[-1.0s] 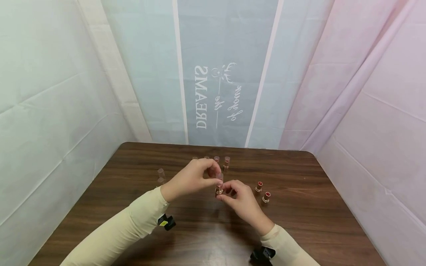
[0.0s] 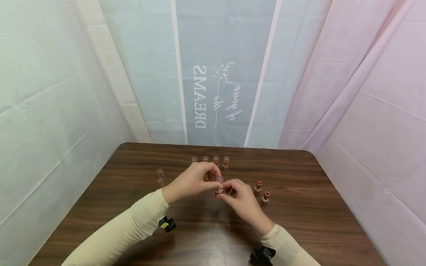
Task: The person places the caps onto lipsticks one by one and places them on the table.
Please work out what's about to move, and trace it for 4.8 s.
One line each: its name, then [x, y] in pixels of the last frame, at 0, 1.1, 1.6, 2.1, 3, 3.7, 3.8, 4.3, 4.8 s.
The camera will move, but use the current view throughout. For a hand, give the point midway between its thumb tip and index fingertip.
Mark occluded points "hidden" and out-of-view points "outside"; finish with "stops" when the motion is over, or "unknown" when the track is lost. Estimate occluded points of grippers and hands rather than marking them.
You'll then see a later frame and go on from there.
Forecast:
red lipstick in gold tube: [219, 191] [221, 185] [222, 184] [220, 186] [207, 170] [205, 172] stops
clear lipstick cap: [220, 182] [222, 178] [223, 178] [221, 180] [208, 164] [205, 166] stops
left hand: [224, 185] [221, 184] [192, 180] [177, 178] [169, 171] stops
right hand: [221, 195] [222, 192] [223, 192] [222, 194] [210, 174] [208, 176] [208, 176] [207, 177] [212, 174]

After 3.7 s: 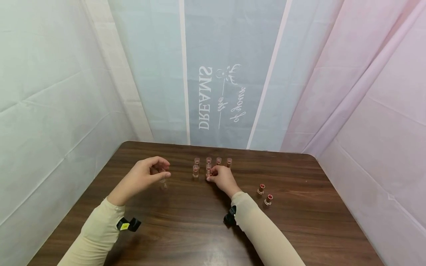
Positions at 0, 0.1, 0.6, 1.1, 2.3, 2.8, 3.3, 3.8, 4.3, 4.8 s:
clear lipstick cap: [164, 183] [164, 183] [164, 183] [164, 183] [164, 183] [164, 183] [164, 183] [163, 183] [165, 179] [169, 176]
left hand: [172, 172] [172, 173] [172, 174] [172, 175] [170, 174] [164, 175] [164, 181] [164, 182] [168, 178] [173, 175]
right hand: [211, 177] [210, 178] [210, 178] [215, 176] [266, 174] [274, 174] [281, 177] [279, 184] [278, 198] [272, 207]

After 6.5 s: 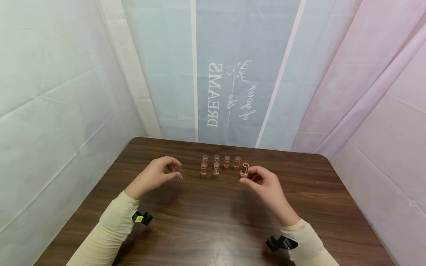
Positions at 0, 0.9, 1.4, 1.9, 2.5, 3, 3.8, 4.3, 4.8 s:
red lipstick in gold tube: [244, 170] [236, 177] [234, 179] [234, 179] [236, 179] [239, 178] [240, 177] [239, 179] [237, 176]
clear lipstick cap: [179, 174] [204, 162] [227, 161] [234, 168] [237, 172] [240, 172] [241, 171] [242, 173] [239, 171]
left hand: [182, 173] [208, 163] [231, 159] [239, 167] [241, 172] [243, 172] [210, 167] [196, 176] [192, 172]
right hand: [246, 179] [237, 186] [236, 187] [236, 188] [238, 186] [239, 186] [240, 185] [241, 189] [238, 183]

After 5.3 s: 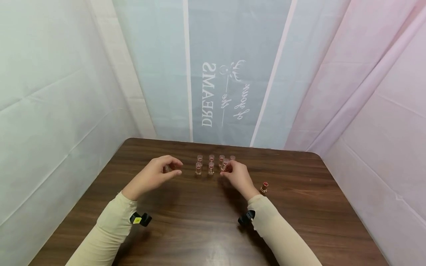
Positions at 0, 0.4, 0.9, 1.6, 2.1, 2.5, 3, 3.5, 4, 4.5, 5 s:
clear lipstick cap: [166, 170] [166, 170] [166, 170] [166, 170] [166, 170] [166, 170] [166, 170] [166, 171] [165, 172] [173, 167] [180, 171]
left hand: [183, 171] [182, 171] [182, 171] [181, 171] [182, 171] [180, 169] [170, 161] [168, 169] [167, 170] [177, 167] [183, 171]
right hand: [225, 173] [224, 176] [224, 176] [226, 172] [252, 169] [263, 175] [267, 172] [268, 174] [269, 179] [269, 192] [266, 194]

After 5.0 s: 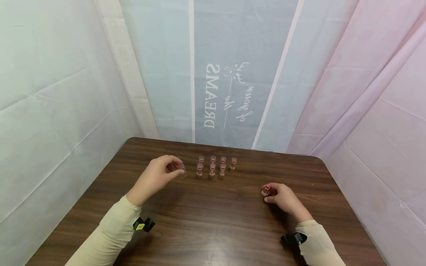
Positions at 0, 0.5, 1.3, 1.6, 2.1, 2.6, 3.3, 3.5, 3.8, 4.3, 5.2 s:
red lipstick in gold tube: [266, 191] [265, 183] [240, 183] [227, 194] [227, 193] [228, 193] [229, 194] [230, 194] [230, 194] [230, 194] [234, 191]
clear lipstick cap: [182, 171] [182, 172] [187, 177] [190, 178] [205, 175] [227, 178] [231, 185] [232, 186] [232, 186] [231, 186] [235, 185]
left hand: [185, 171] [185, 173] [191, 179] [194, 181] [209, 177] [230, 182] [235, 188] [235, 189] [236, 189] [236, 191] [231, 188]
right hand: [267, 197] [268, 191] [241, 192] [228, 203] [228, 203] [229, 202] [230, 202] [231, 201] stops

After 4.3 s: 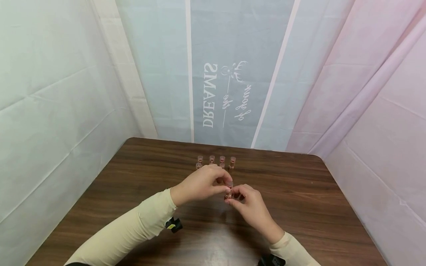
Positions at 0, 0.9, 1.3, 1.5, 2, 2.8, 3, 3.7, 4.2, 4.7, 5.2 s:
red lipstick in gold tube: [228, 194] [232, 190] [234, 190] [233, 190] [238, 189] [235, 170] [234, 170] [232, 171] stops
clear lipstick cap: [229, 185] [233, 184] [236, 184] [236, 184] [241, 184] [238, 165] [237, 165] [233, 166] stops
left hand: [234, 190] [230, 187] [214, 186] [208, 185] [206, 185] [203, 184] [203, 184] [202, 184] [200, 184] [199, 186] [196, 188]
right hand: [230, 201] [232, 199] [234, 198] [234, 198] [239, 195] [238, 175] [237, 174] [235, 176] stops

